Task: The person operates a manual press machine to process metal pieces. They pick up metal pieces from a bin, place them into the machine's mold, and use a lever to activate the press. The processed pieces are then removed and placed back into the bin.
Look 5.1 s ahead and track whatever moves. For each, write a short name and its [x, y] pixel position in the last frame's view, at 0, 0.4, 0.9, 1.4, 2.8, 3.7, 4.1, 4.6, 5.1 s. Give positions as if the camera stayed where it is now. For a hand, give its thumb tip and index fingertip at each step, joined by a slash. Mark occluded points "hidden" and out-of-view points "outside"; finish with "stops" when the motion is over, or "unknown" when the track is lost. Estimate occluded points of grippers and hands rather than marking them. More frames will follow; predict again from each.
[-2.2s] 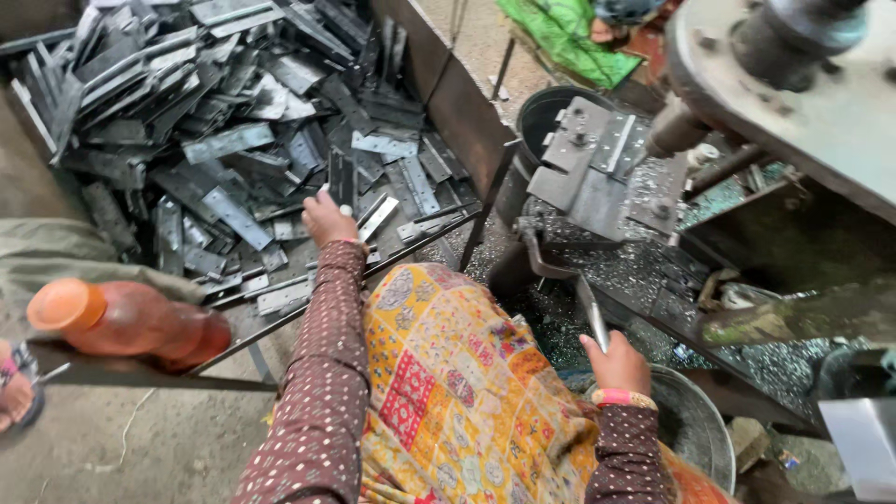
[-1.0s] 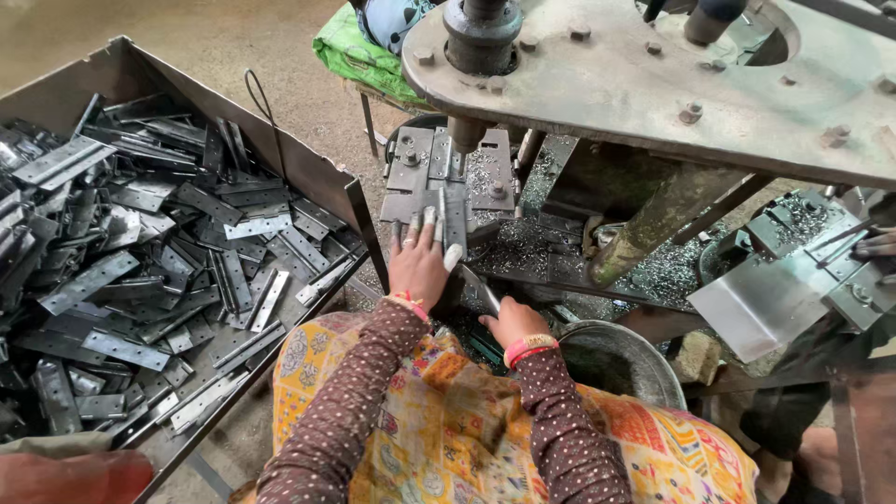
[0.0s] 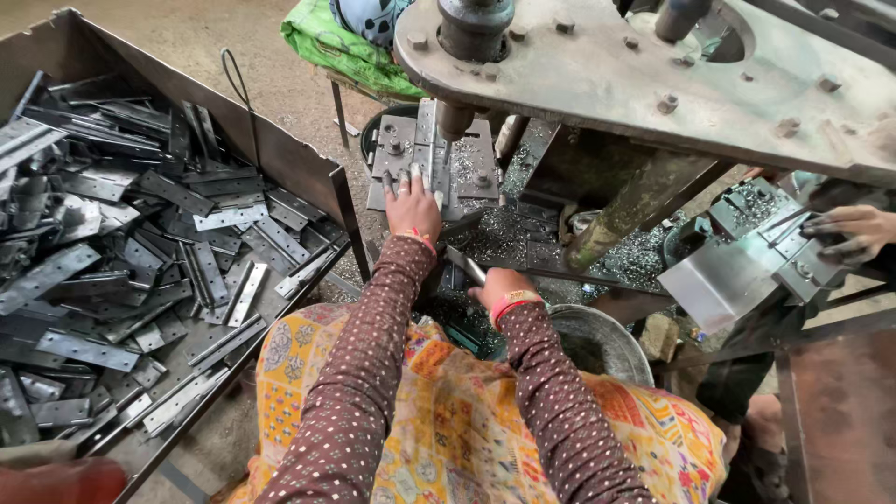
metal press lever: [466, 266] [469, 284] [463, 292] [464, 292] [465, 262] [470, 289] [468, 292] [465, 273] [468, 265]
steel hinge: [431, 168] [433, 162] [433, 157] [429, 142] [408, 176] [437, 182] [432, 168] [432, 153] [432, 144]
left hand: [430, 200]/[423, 192] [428, 201]/[425, 197] [430, 196]/[427, 196] [426, 175]/[423, 177] [395, 183]/[383, 165] [431, 214]/[429, 209] [431, 200]/[427, 198] [433, 188]/[429, 187] [426, 182]/[425, 185]
right hand: [474, 295]/[493, 293] [472, 311]/[491, 311] [467, 324]/[486, 324] [469, 316]/[486, 317] [479, 268]/[495, 264] [473, 310]/[492, 311] [471, 315]/[489, 318] [470, 301]/[490, 303] [471, 294]/[497, 295]

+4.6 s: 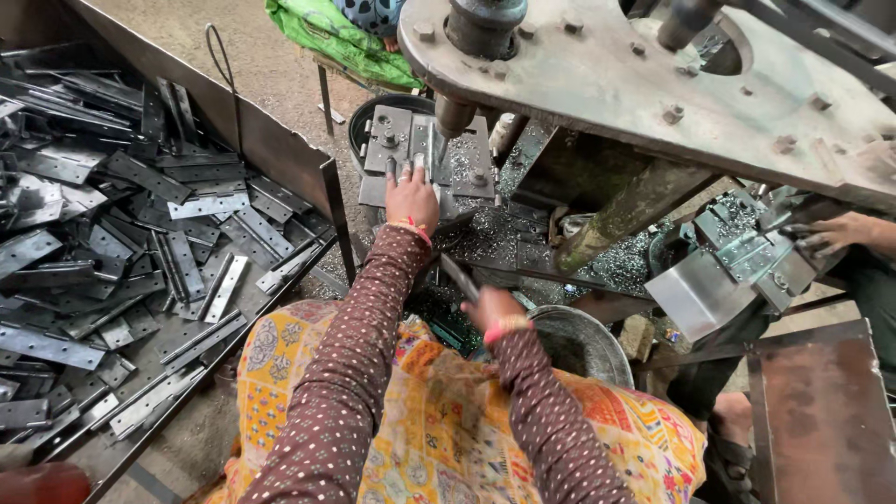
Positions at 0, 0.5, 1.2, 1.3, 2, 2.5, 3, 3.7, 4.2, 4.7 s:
metal press lever: [459, 277] [462, 269] [466, 281] [467, 282] [472, 290] [463, 275] [465, 291] [469, 274] [468, 288] [468, 296]
steel hinge: [178, 266] [178, 266] [178, 266] [166, 275] [379, 169] [434, 193] [433, 188] [437, 168] [436, 158] [433, 143]
left hand: [430, 190]/[425, 190] [423, 184]/[421, 187] [224, 238]/[198, 228] [192, 268]/[149, 265] [367, 187]/[358, 167] [434, 221]/[428, 216] [426, 222]/[424, 214] [434, 206]/[431, 205] [432, 201]/[430, 204] [428, 182]/[424, 187]
right hand: [464, 305]/[484, 308] [465, 299]/[491, 300] [474, 311]/[499, 313] [474, 314]/[499, 314] [475, 315]/[497, 315] [470, 304]/[492, 303] [470, 321]/[488, 320] [476, 303]/[498, 302] [472, 319]/[491, 322] [471, 322]/[491, 328]

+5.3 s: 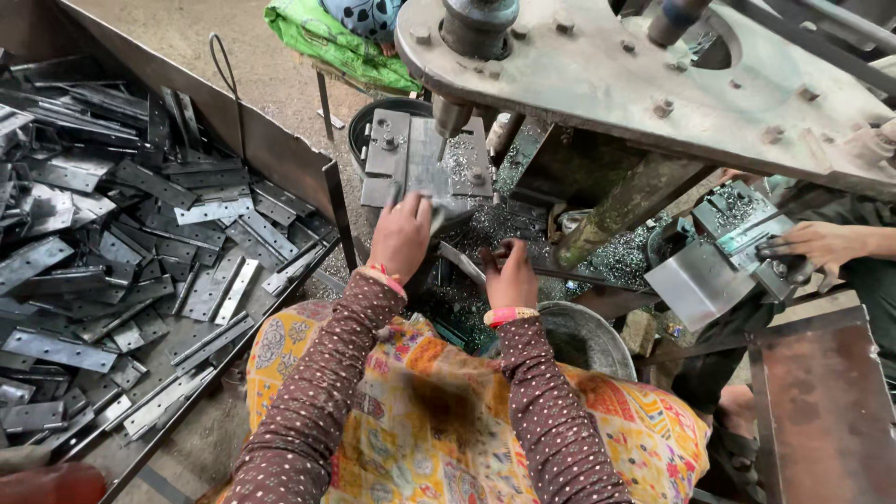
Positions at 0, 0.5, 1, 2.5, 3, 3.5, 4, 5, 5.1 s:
metal press lever: [461, 262] [465, 264] [466, 264] [461, 269] [460, 261] [460, 271] [456, 283] [475, 277] [473, 275]
steel hinge: [426, 196] [416, 192] [427, 201] [427, 153] [427, 161] [425, 163] [423, 148] [428, 135] [428, 135]
left hand: [428, 216]/[427, 205] [414, 191]/[379, 168] [414, 232]/[407, 209] [430, 181]/[422, 182] [426, 192]/[420, 187] [423, 199]/[419, 195] [422, 197]/[421, 199] [250, 287]/[228, 278] [241, 288]/[237, 288]
right hand: [482, 250]/[508, 245] [484, 256]/[504, 251] [480, 258]/[497, 258] [466, 298]/[484, 294] [470, 291]/[486, 287] [465, 300]/[485, 298] [460, 310]/[479, 307] [480, 303]/[503, 303] [479, 303]/[504, 304]

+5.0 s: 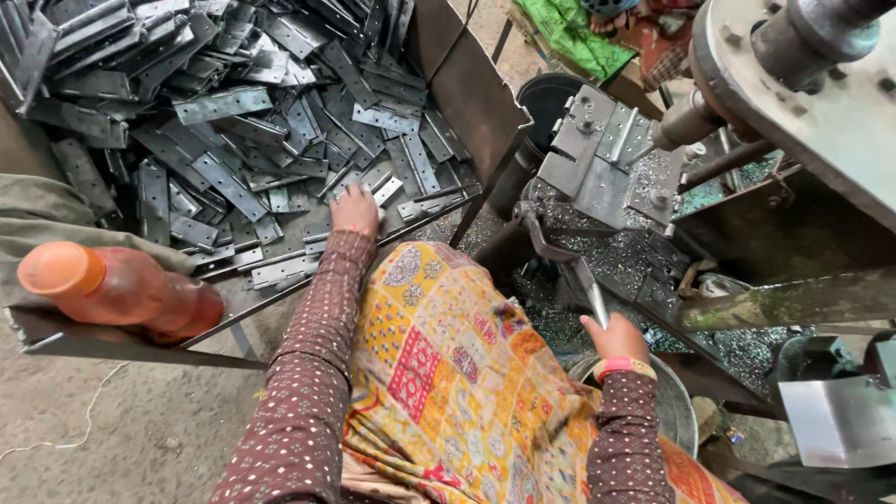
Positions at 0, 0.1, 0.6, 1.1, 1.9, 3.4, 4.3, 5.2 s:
metal press lever: [589, 290] [589, 287] [587, 292] [595, 271] [590, 271] [575, 296] [605, 272] [614, 279]
steel hinge: [379, 189] [372, 183] [588, 134] [629, 193] [627, 160] [634, 150] [625, 171] [588, 170]
left hand: [380, 202]/[366, 185] [370, 199]/[367, 197] [549, 174]/[545, 150] [597, 239]/[578, 225] [596, 194]/[588, 185] [599, 191]/[592, 189] [592, 214]/[586, 208] [587, 189]/[564, 155]
right hand: [584, 317]/[604, 328] [584, 317]/[606, 329] [579, 318]/[601, 328] [589, 301]/[608, 308] [584, 305]/[602, 317] [567, 321]/[584, 336] [621, 274]/[637, 287] [648, 278]/[662, 286]

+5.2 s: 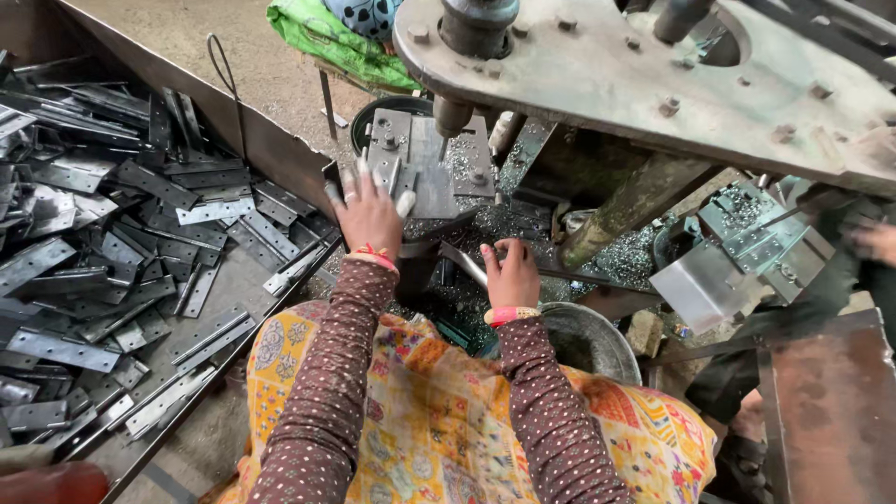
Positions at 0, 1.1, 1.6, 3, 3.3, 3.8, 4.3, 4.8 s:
metal press lever: [462, 262] [458, 279] [456, 264] [462, 272] [470, 275] [462, 281] [459, 265] [461, 293]
steel hinge: [395, 182] [425, 166] [426, 154] [424, 135] stops
steel hinge: [211, 339] [211, 339] [211, 339] [199, 341] [215, 324] [348, 164] [424, 199] [426, 183]
left hand: [405, 197]/[374, 177] [422, 194]/[416, 197] [423, 191]/[421, 193] [203, 359]/[192, 337] [207, 342]/[203, 338] [354, 201]/[350, 186] [433, 230]/[424, 225] [423, 219]/[421, 213]
right hand: [485, 248]/[502, 249] [464, 310]/[482, 305] [464, 292]/[486, 288] [470, 301]/[496, 302] [472, 303]/[496, 303] [465, 310]/[489, 307] [464, 293]/[486, 291] [465, 319]/[484, 319]

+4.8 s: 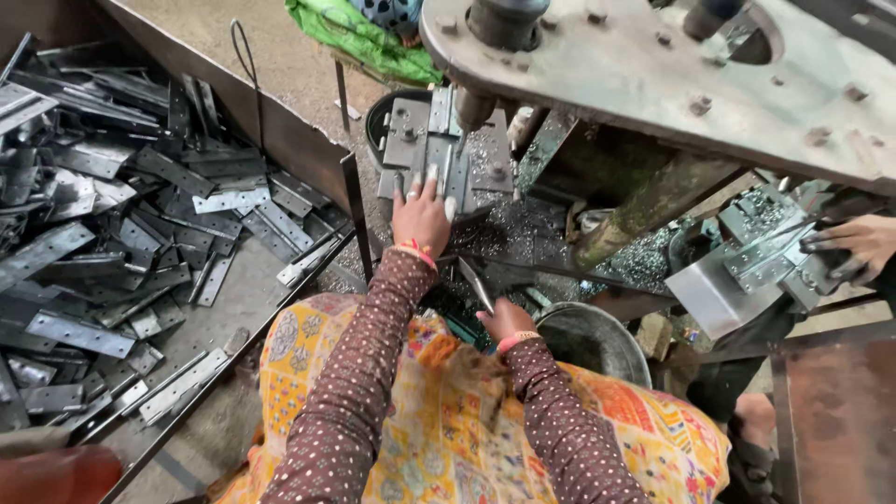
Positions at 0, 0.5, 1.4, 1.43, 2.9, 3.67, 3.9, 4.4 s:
metal press lever: [475, 284] [471, 290] [473, 261] [474, 264] [482, 258] [471, 281] [477, 264] [474, 279]
steel hinge: [447, 171] [446, 160] [440, 131] [441, 127] [426, 171] [443, 172] stops
left hand: [441, 208]/[439, 202] [439, 201]/[438, 200] [436, 167]/[434, 174] [436, 167]/[434, 174] [421, 179]/[399, 159] [443, 201]/[439, 190] [438, 212]/[434, 203] [436, 202]/[434, 196]
right hand: [478, 311]/[497, 311] [478, 315]/[493, 321] [483, 290]/[501, 288] [481, 296]/[499, 294] [486, 275]/[508, 274] [477, 310]/[493, 307] [483, 293]/[501, 287] [477, 306]/[495, 303]

